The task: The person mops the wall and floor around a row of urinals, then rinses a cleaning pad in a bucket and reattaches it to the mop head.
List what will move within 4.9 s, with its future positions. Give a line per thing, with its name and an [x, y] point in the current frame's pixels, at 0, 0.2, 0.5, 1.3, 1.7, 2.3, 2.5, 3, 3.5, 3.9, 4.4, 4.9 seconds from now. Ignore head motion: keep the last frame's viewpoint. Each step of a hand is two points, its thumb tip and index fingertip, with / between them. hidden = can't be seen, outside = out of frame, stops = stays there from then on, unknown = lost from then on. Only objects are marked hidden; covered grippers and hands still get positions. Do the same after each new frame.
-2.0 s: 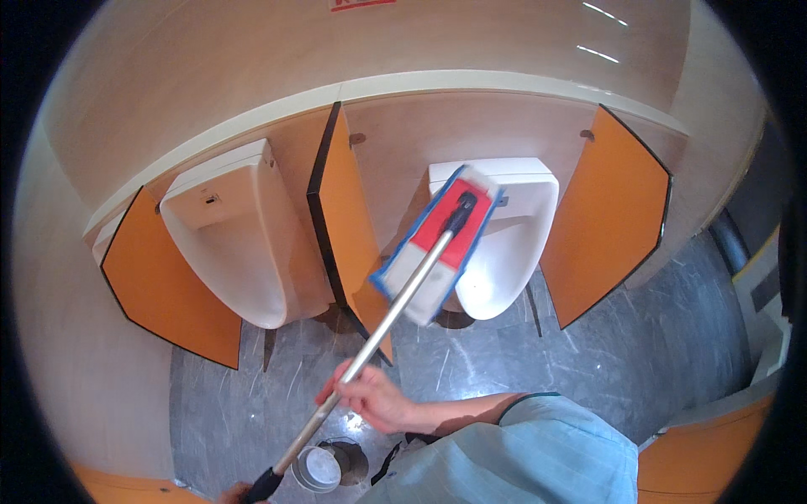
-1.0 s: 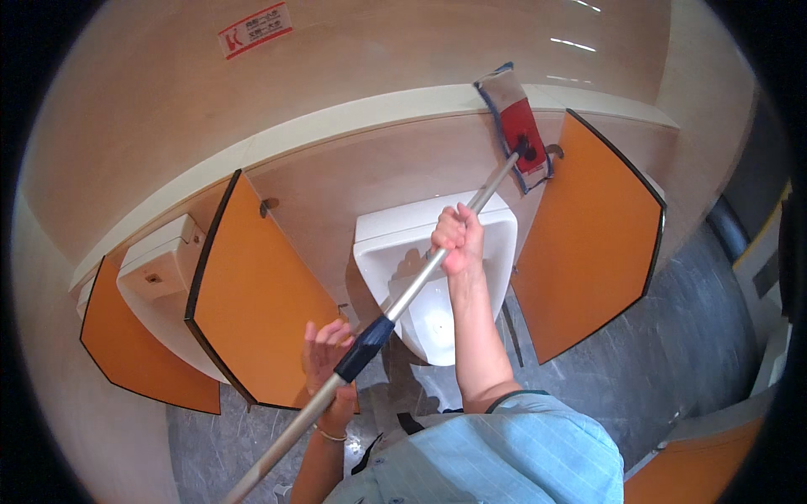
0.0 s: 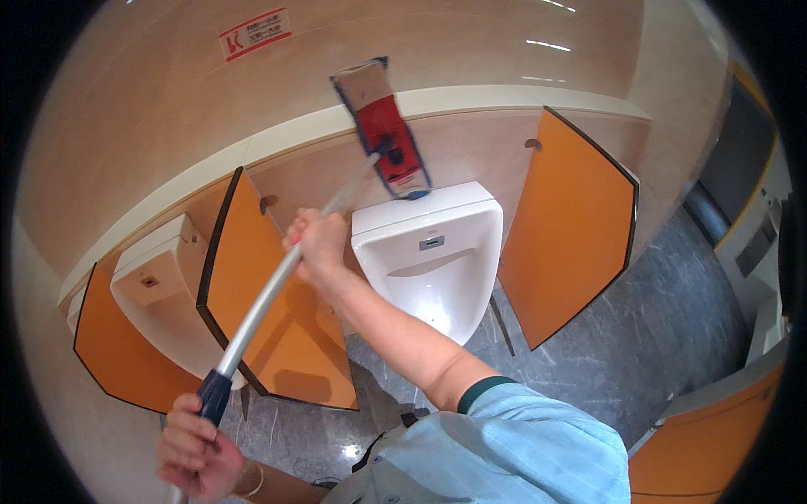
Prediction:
flat mop with red head and silver pole: [330, 210] [268, 239] [326, 229] [373, 216] [248, 258] [314, 243] [382, 210] [452, 196] [399, 278] [329, 269] [323, 316] [324, 357]
left hand: [165, 465]/[202, 463] outside outside [252, 342]/[275, 356] [166, 481]/[189, 489] outside [344, 498]/[353, 488] [382, 323]/[396, 342] [376, 404]/[390, 391] [376, 441]/[370, 432] [348, 458]/[347, 461] [344, 464]/[349, 475]
right hand: [305, 210]/[313, 222] [243, 251]/[251, 259] [299, 240]/[306, 247] [392, 184]/[399, 190] [237, 275]/[245, 276] [296, 263]/[307, 271] [361, 228]/[373, 240] [447, 174]/[453, 181] [399, 236]/[406, 235] [318, 295]/[325, 292] [314, 337]/[318, 336] [325, 371]/[329, 372]

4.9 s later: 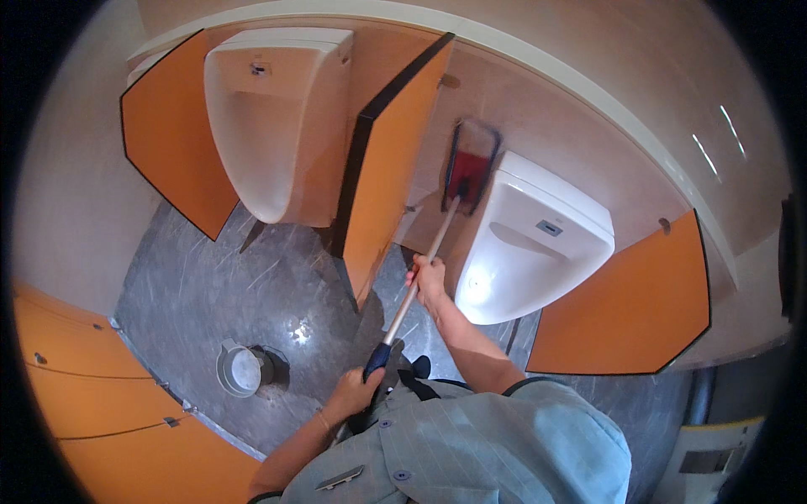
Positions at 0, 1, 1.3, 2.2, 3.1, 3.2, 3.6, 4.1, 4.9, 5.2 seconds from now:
flat mop with red head and silver pole: [436, 246] [424, 236] [423, 219] [432, 241] [428, 243] [420, 241] [414, 239] [436, 245] [434, 262] [425, 322]
left hand: [382, 369]/[370, 381] [414, 313]/[398, 329] [388, 339]/[374, 346] [429, 270]/[421, 288] [420, 280]/[408, 291] [410, 281]/[396, 290] [415, 277]/[403, 286] [432, 287]/[417, 297] [424, 310]/[409, 319] [396, 402]/[376, 407]
right hand: [418, 258]/[419, 262] [411, 247]/[412, 254] [405, 240]/[408, 247] [421, 262]/[418, 263] [415, 258]/[415, 260] [407, 257]/[406, 258] [404, 252]/[405, 253] [422, 260]/[425, 261] [418, 280]/[416, 282] [400, 338]/[398, 340]

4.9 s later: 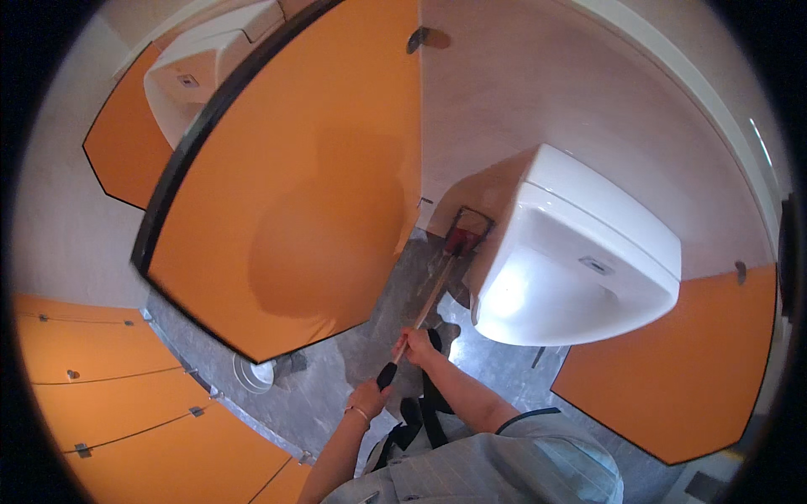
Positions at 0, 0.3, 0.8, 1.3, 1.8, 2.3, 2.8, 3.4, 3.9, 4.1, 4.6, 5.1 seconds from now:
flat mop with red head and silver pole: [424, 312] [401, 391] [456, 487] [581, 477] [678, 434] [643, 402] [648, 411] [613, 380] [596, 385] [613, 412] [611, 419] [578, 400]
left hand: [393, 389]/[377, 391] [349, 479]/[332, 476] outside outside outside/[578, 503] [598, 486]/[580, 487] [584, 502]/outside [597, 449]/[583, 455] [588, 425]/[577, 428] [593, 456]/[581, 459] [583, 472]/[570, 473] [555, 445]/[541, 446]
right hand: [404, 330]/[401, 331] [376, 396]/[374, 398] [419, 477]/[418, 473] outside [670, 440]/[664, 443] [619, 402]/[618, 405] [629, 435]/[629, 434] [595, 385]/[595, 387] [582, 392]/[584, 398] [595, 422]/[597, 427] [595, 433]/[593, 438] [564, 409]/[563, 415]

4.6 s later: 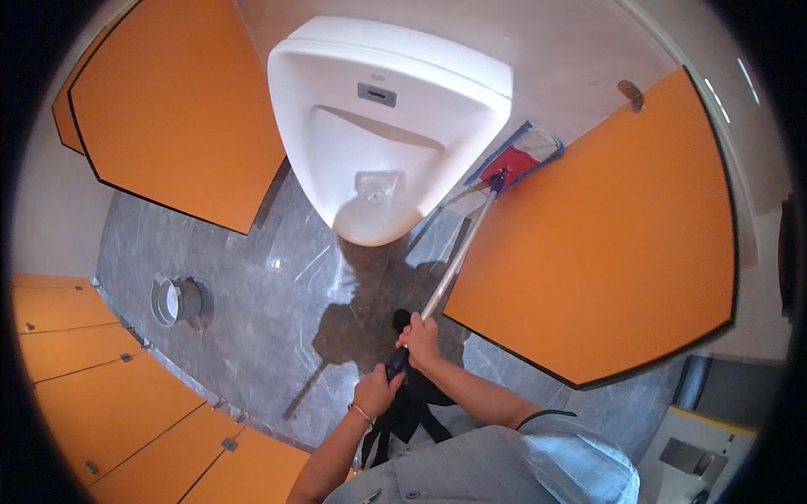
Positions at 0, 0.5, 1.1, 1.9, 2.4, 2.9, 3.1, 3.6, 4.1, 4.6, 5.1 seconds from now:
flat mop with red head and silver pole: [439, 292] [405, 277] [408, 262] [399, 317] [402, 433] [470, 464] [516, 467] [662, 446] [707, 370] [686, 320] [729, 303]
left hand: [403, 375]/[384, 376] [373, 335]/[357, 337] [384, 311]/[371, 315] [362, 389]/[347, 388] outside outside outside outside [623, 461]/[610, 467] [618, 423]/[606, 428] [692, 353]/[686, 350]
right hand: [413, 312]/[415, 322] [385, 288]/[384, 296] [394, 272]/[391, 278] [380, 327]/[378, 329] [356, 432]/[352, 431] [416, 497]/[417, 488] [472, 475]/[466, 475] [646, 463]/[647, 457] [695, 380]/[686, 397] [679, 345]/[675, 353] [727, 298]/[724, 310]

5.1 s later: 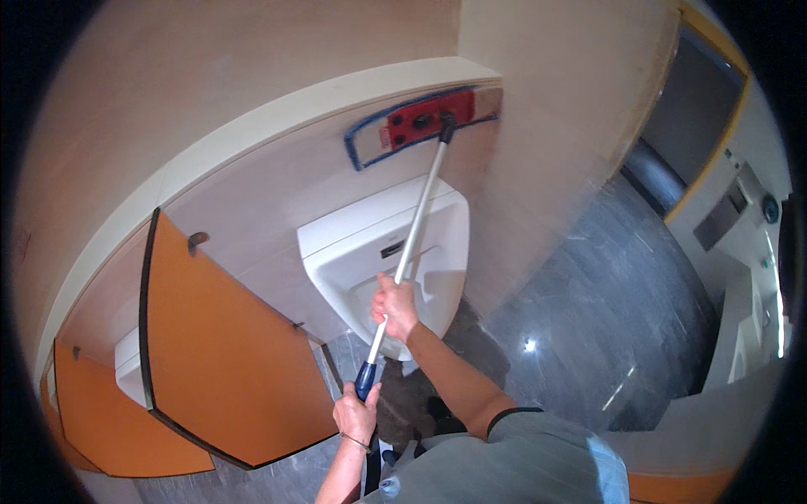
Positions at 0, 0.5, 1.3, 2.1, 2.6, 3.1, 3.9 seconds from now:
flat mop with red head and silver pole: [403, 263] [299, 338] [426, 263] [418, 278] [329, 358] [310, 392] [333, 371]
left hand: [378, 386]/[358, 395] [351, 480]/[340, 485] [400, 393]/[381, 399] [387, 410]/[369, 416] [375, 468]/[377, 481] [357, 486]/[354, 488] [355, 417]/[351, 427]
right hand: [382, 274]/[387, 293] [297, 403]/[304, 414] [407, 276]/[409, 288] [403, 294]/[406, 294] [330, 393]/[335, 383] [311, 423]/[316, 416] [333, 386]/[335, 389]

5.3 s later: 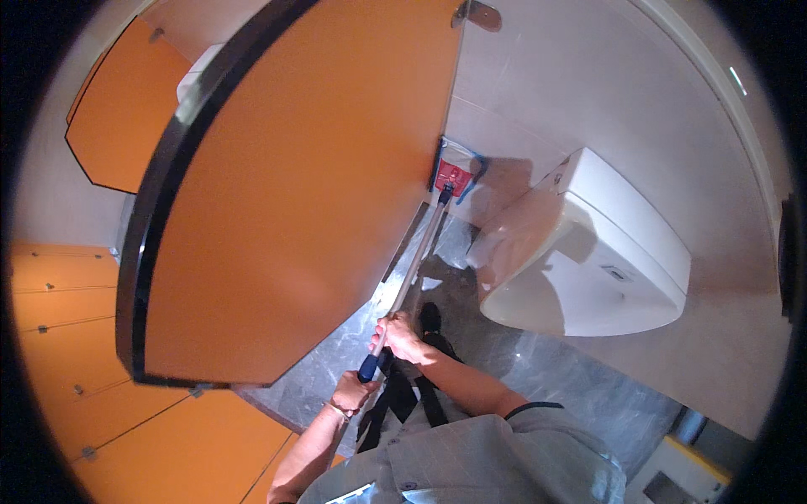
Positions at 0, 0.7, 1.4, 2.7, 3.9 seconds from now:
flat mop with red head and silver pole: [402, 295] [425, 252] [443, 305] [674, 430] [625, 360]
left hand: [378, 383]/[365, 392] [415, 315]/[402, 325] [422, 391]/[407, 393] [596, 491]/[586, 491] [610, 410]/[598, 411]
right hand: [379, 320]/[380, 322] [410, 269]/[409, 272] [424, 331]/[424, 334] [636, 471]/[636, 468] [605, 369]/[604, 371]

